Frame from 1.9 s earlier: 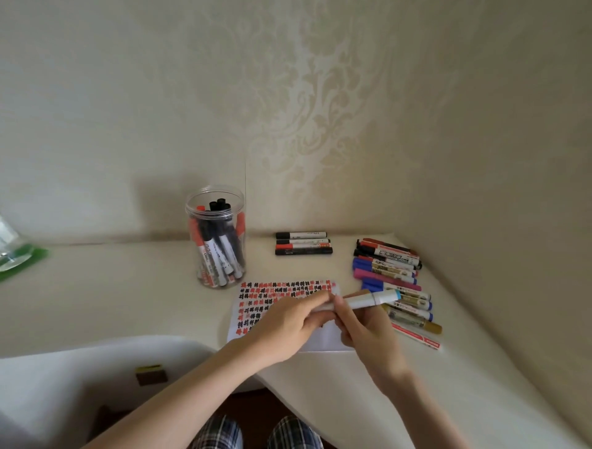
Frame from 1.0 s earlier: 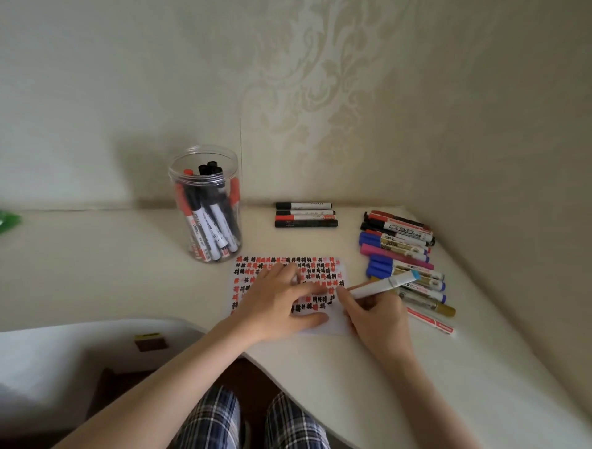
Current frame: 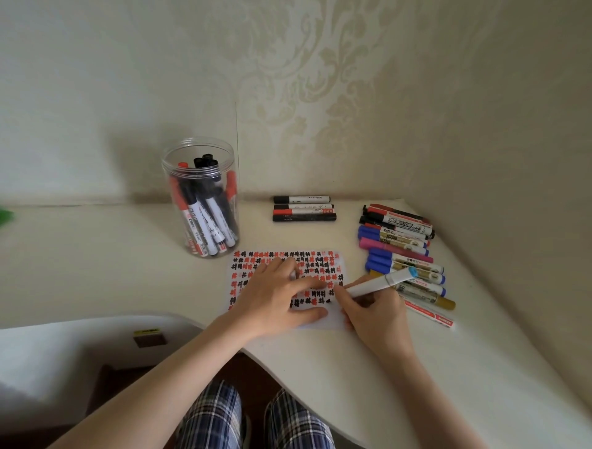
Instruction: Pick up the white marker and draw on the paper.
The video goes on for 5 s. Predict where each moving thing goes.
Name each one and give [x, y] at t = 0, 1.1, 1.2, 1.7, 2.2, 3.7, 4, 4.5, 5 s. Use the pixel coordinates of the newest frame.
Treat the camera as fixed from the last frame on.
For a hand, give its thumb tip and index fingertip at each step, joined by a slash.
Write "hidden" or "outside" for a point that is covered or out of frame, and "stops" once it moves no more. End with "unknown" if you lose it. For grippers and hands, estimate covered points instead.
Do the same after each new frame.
white marker with light blue ends: [374, 285] [349, 261] [345, 261] [320, 264] [332, 254] [385, 283] [372, 274] stops
left hand: [327, 307]/[326, 282] [299, 277]/[302, 261] [298, 275]/[301, 257] [294, 271]/[297, 260] [305, 265]/[311, 250] [326, 317]/[326, 283] stops
right hand: [337, 286]/[343, 299] [330, 252]/[322, 267] [325, 252]/[318, 266] [302, 258]/[301, 274] [316, 262]/[305, 260] [348, 278]/[349, 283] [340, 283]/[343, 291] stops

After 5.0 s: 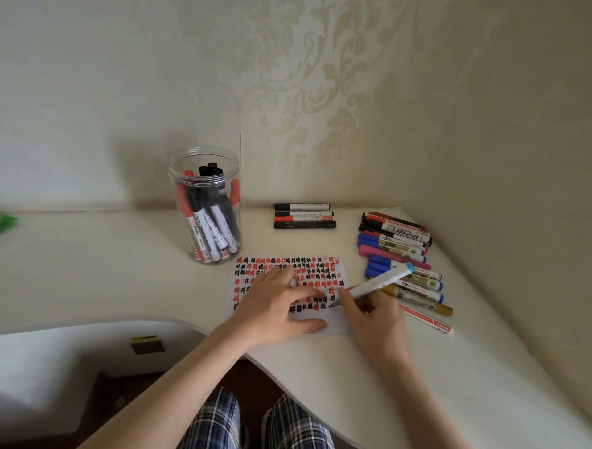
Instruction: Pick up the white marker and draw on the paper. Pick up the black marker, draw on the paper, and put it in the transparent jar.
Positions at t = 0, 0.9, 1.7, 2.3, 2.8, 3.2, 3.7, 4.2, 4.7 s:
white marker with light blue ends: [372, 285] [361, 264] [321, 264] [336, 273] [409, 316] [408, 310] [422, 312] stops
all-black marker: [305, 225] [305, 225] [305, 225] [305, 225] [305, 225] [305, 225] [307, 231] [332, 258] [365, 271]
left hand: [327, 321]/[325, 290] [292, 281]/[296, 270] [288, 273]/[294, 266] [306, 271]/[315, 260] [314, 279]/[321, 268] [286, 251]/[294, 239] [301, 232]/[298, 221] [337, 260]/[334, 252] [343, 290]/[347, 278]
right hand: [340, 289]/[343, 300] [330, 259]/[327, 270] [296, 265]/[302, 266] [383, 263]/[395, 245] [405, 330]/[406, 312] [399, 321]/[396, 299] [360, 282]/[356, 274] [335, 272]/[341, 247] [346, 275]/[344, 277]

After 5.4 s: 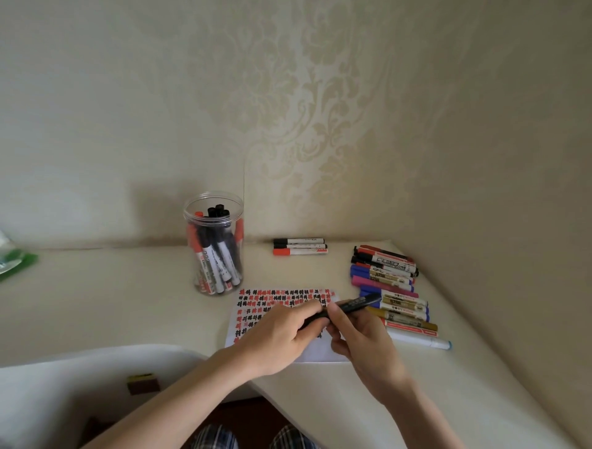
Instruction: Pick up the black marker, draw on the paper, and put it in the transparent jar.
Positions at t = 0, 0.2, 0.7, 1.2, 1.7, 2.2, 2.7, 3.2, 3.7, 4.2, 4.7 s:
all-black marker: [341, 309] [340, 316] [313, 318] [346, 317] [363, 300] [360, 311] [355, 312] [358, 312] [357, 311] [369, 305] [365, 311]
left hand: [327, 319]/[330, 326] [325, 325]/[332, 326] [310, 310]/[306, 309] [295, 315]/[298, 311] [309, 324]/[308, 315] [308, 323]/[319, 318] [307, 322]/[317, 319] [308, 322]/[319, 319] [308, 321]/[311, 310] [309, 320]/[311, 312] [317, 320]/[318, 311]
right hand: [331, 303]/[324, 320] [330, 314]/[323, 323] [318, 320]/[313, 335] [347, 320]/[331, 311] [347, 300]/[338, 303] [336, 316]/[337, 316] [332, 318]/[335, 320] [335, 318]/[336, 320] [334, 317]/[336, 319] [344, 307]/[345, 308] [350, 306]/[340, 312]

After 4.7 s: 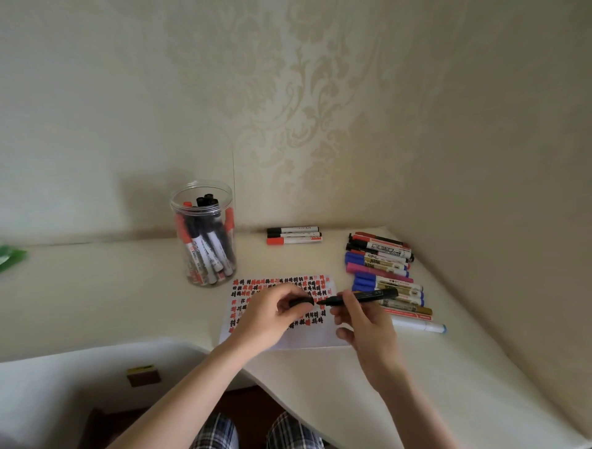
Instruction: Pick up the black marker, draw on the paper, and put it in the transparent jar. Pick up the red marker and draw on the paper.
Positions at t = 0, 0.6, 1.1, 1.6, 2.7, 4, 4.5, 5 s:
all-black marker: [359, 297] [337, 297] [332, 288] [272, 272] [188, 189] hidden hidden hidden
red-capped white marker: [294, 240] [294, 240] [294, 240] [294, 240] [294, 240] [294, 252] [307, 258] [321, 287]
black-capped white marker: [294, 234] [294, 234] [294, 234] [294, 234] [294, 234] [294, 234] [296, 252] [299, 253]
left hand: [310, 308]/[312, 298] [307, 300]/[311, 306] [307, 296]/[311, 292] [260, 258]/[253, 237] [195, 185]/[181, 170] [286, 313]/[288, 288] [285, 300]/[285, 276] [305, 296]/[305, 291]
right hand: [344, 292]/[333, 299] [326, 294]/[318, 301] [321, 288]/[309, 295] [292, 298]/[291, 295] [301, 283]/[298, 280] [301, 247]/[303, 232] [315, 257]/[318, 251] [320, 284]/[320, 292]

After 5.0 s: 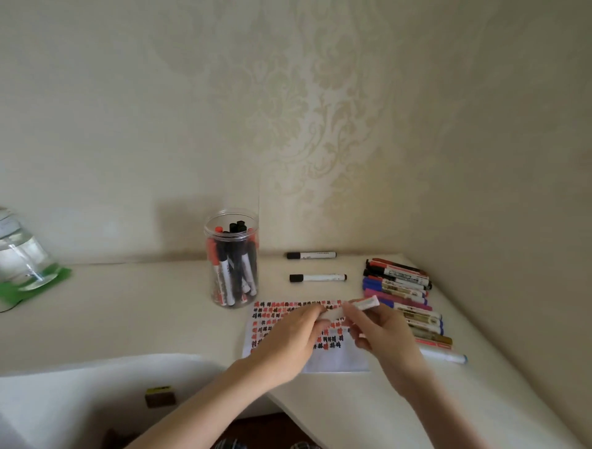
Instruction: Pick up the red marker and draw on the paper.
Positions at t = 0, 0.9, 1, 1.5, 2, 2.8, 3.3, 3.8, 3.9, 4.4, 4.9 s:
red-capped white marker: [343, 311] [395, 321] [393, 318] [382, 326] [379, 326] [377, 328] [393, 325] [395, 329] [395, 330] [384, 335] [347, 336]
left hand: [327, 320]/[326, 315] [341, 355]/[340, 324] [342, 358]/[341, 328] [341, 355]/[338, 328] [341, 356]/[338, 329] [341, 356]/[339, 329] [326, 328]/[318, 297] [334, 335]/[342, 322] [337, 336]/[348, 325] [345, 334]/[352, 329] [323, 334]/[331, 328]
right hand: [342, 308]/[341, 316] [379, 317]/[374, 320] [369, 318]/[366, 322] [357, 332]/[358, 331] [355, 333]/[355, 334] [354, 335]/[354, 337] [368, 324]/[365, 327] [373, 320]/[369, 332] [372, 321]/[368, 334] [363, 328]/[356, 342] [384, 337]/[391, 328]

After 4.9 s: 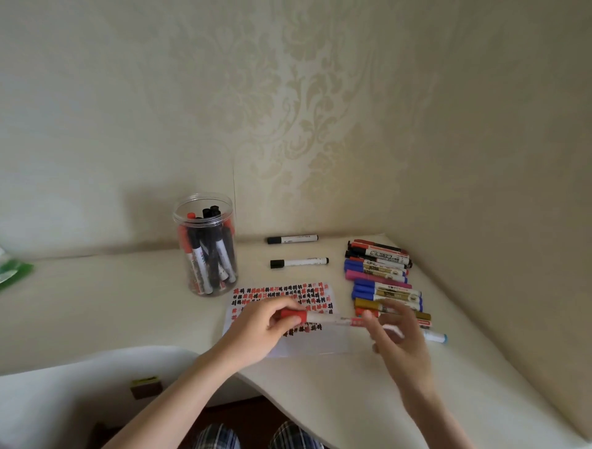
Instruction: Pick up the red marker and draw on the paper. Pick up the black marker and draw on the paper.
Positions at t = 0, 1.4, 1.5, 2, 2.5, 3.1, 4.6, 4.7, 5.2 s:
red-capped white marker: [324, 318] [412, 339] stops
black-capped white marker: [299, 262] [297, 258] [313, 255] [329, 303] [336, 318] [383, 303] [351, 298] stops
left hand: [301, 317]/[309, 311] [290, 254]/[286, 255] [299, 256]/[296, 257] [309, 311]/[313, 302] [321, 328]/[326, 317] [324, 334]/[324, 306] [316, 330]/[314, 303] stops
right hand: [361, 317]/[369, 307] [358, 313]/[355, 306] [353, 304]/[351, 305] [316, 294]/[314, 313] [329, 311]/[326, 322] [355, 299]/[354, 306] [328, 308]/[329, 316] [326, 309]/[327, 314] [326, 311]/[332, 323]

